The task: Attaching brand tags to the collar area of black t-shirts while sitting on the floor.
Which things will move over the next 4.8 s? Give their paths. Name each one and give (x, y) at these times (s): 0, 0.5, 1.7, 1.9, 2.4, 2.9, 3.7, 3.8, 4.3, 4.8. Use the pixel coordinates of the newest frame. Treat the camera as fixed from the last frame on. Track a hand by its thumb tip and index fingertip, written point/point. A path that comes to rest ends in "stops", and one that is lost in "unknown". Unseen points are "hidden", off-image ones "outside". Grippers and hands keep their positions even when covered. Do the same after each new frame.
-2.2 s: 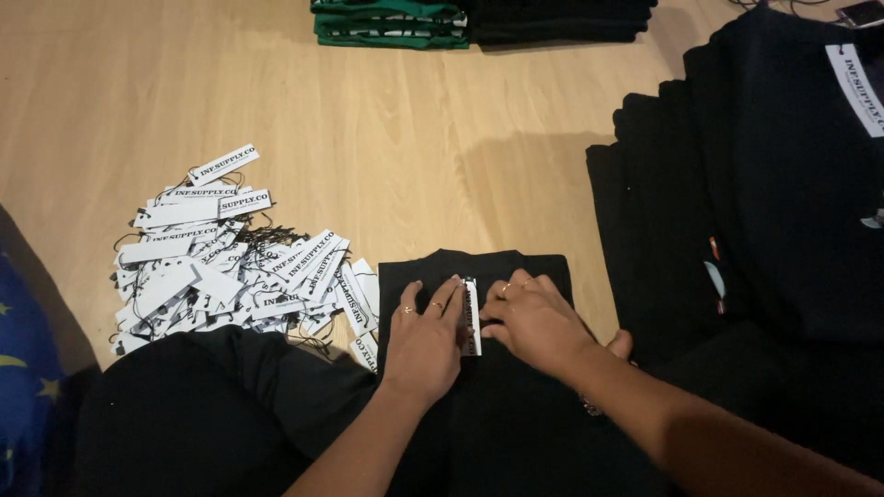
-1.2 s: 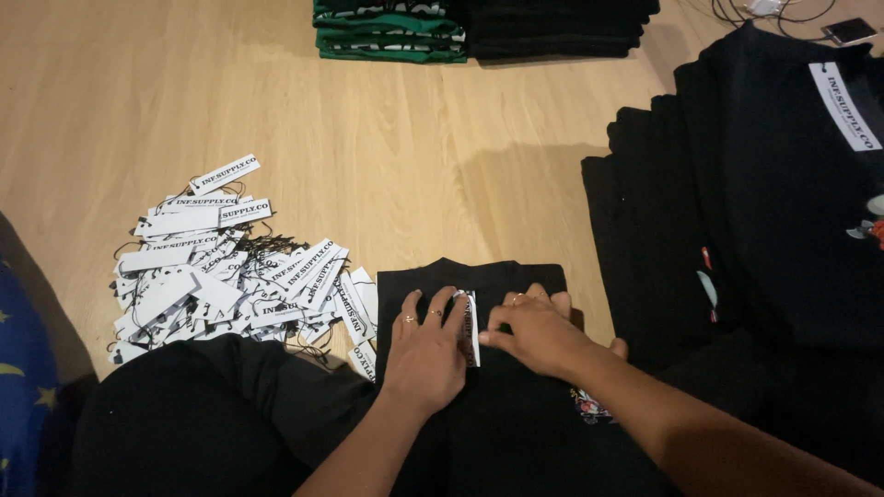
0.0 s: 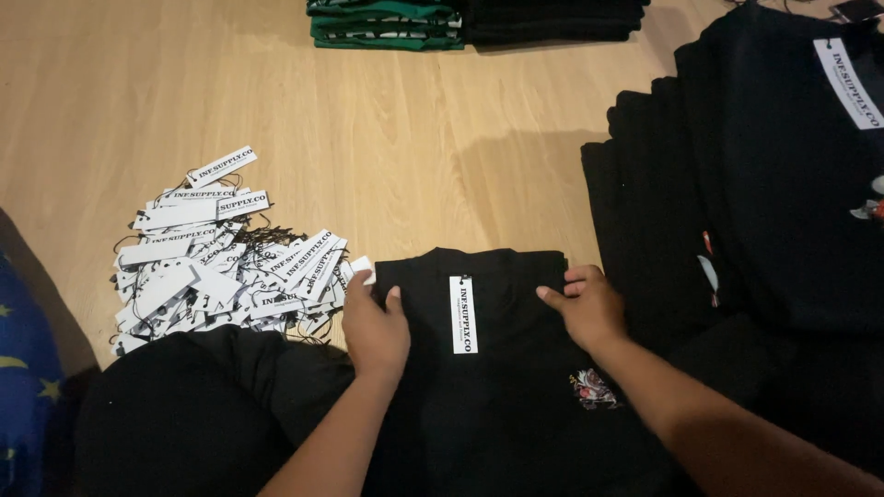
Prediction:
white brand tag: (463, 315) (462, 298) (460, 302) (460, 302) (460, 302) (464, 302) (460, 288) (458, 287) (479, 289) (475, 304)
left hand: (391, 292)/(368, 274) (379, 280)/(371, 268) (472, 345)/(461, 296) (471, 343)/(462, 297) (453, 345)/(460, 301) (454, 337)/(458, 303) (454, 308)/(456, 292) (448, 306)/(450, 284) (492, 320)/(481, 289) (460, 330)/(467, 307)
right hand: (543, 293)/(569, 280) (555, 273)/(570, 269) (485, 336)/(480, 294) (485, 331)/(495, 279) (478, 307)/(461, 277) (477, 298)/(480, 288) (495, 280)/(497, 280) (495, 291)/(493, 284) (490, 320)/(492, 300) (494, 316)/(492, 317)

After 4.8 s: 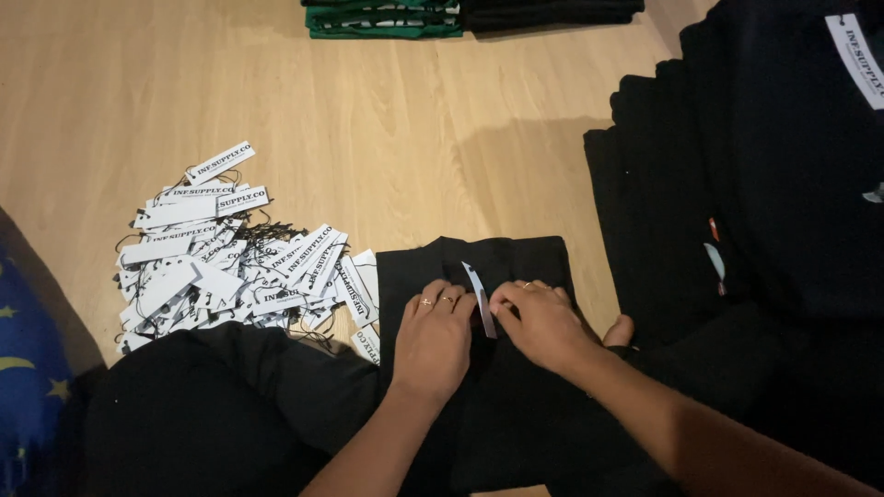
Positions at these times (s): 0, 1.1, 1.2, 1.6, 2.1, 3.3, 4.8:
white brand tag: (481, 298) (462, 283) (455, 282) (476, 298) (470, 297) (470, 295) (481, 295)
left hand: (465, 324)/(473, 301) (480, 288)/(461, 275) (460, 287)/(450, 277) (473, 320)/(490, 286) (476, 339)/(487, 299) (478, 325)/(478, 320) (480, 304)/(436, 262)
right hand: (499, 310)/(498, 311) (500, 315)/(484, 306) (503, 316)/(486, 301) (506, 304)/(506, 310) (506, 320)/(508, 312) (503, 333)/(510, 311) (520, 286)/(526, 250)

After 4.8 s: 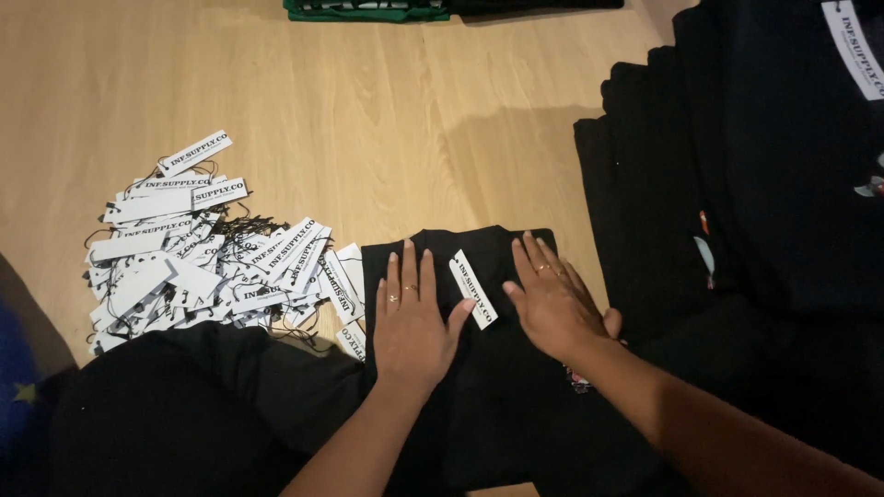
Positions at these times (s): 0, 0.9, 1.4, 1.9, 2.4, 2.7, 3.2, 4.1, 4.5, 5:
white brand tag: (472, 290) (425, 238) (433, 233) (454, 247) (456, 303) (458, 304) (455, 292) (453, 302) stops
left hand: (471, 299)/(426, 256) (400, 260)/(388, 239) (435, 250)/(414, 242) (440, 258)/(441, 246) (388, 251)/(370, 234) (405, 254)/(392, 252) (390, 256)/(387, 238) (399, 290)/(391, 277) (392, 295)/(373, 292) (394, 305)/(363, 302)
right hand: (512, 281)/(518, 244) (524, 255)/(525, 236) (524, 259)/(520, 238) (526, 259)/(524, 236) (533, 251)/(529, 237) (525, 259)/(533, 245) (543, 253)/(531, 233) (549, 282)/(541, 260) (549, 293)/(566, 282) (541, 302)/(568, 295)

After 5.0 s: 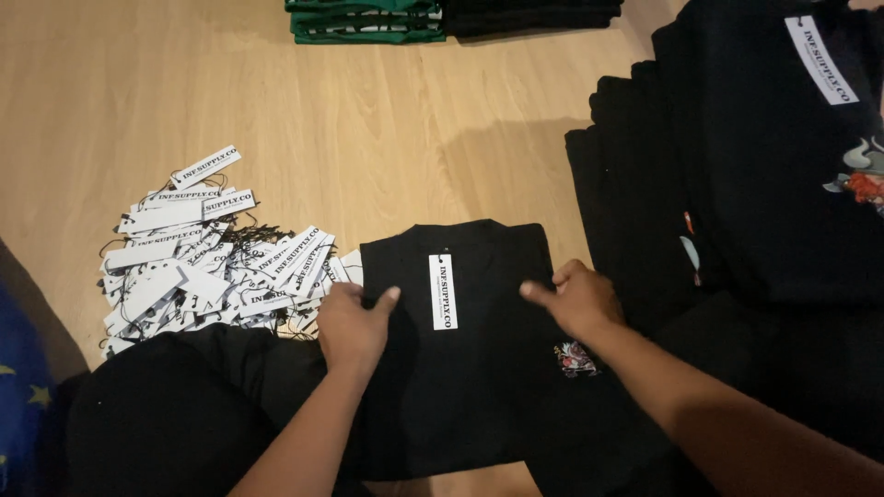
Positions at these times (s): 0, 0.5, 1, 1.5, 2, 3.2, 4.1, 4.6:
left hand: (388, 296)/(359, 294) (371, 285)/(366, 292) (382, 298)/(359, 294) (459, 324)/(447, 277) (458, 327)/(447, 280) (453, 335)/(450, 277) (440, 339)/(449, 285) (442, 335)/(449, 281)
right hand: (530, 293)/(557, 287) (542, 281)/(553, 280) (541, 290)/(556, 280) (497, 324)/(478, 292) (497, 326)/(477, 295) (501, 336)/(476, 292) (475, 309)/(471, 296) (467, 297)/(479, 305)

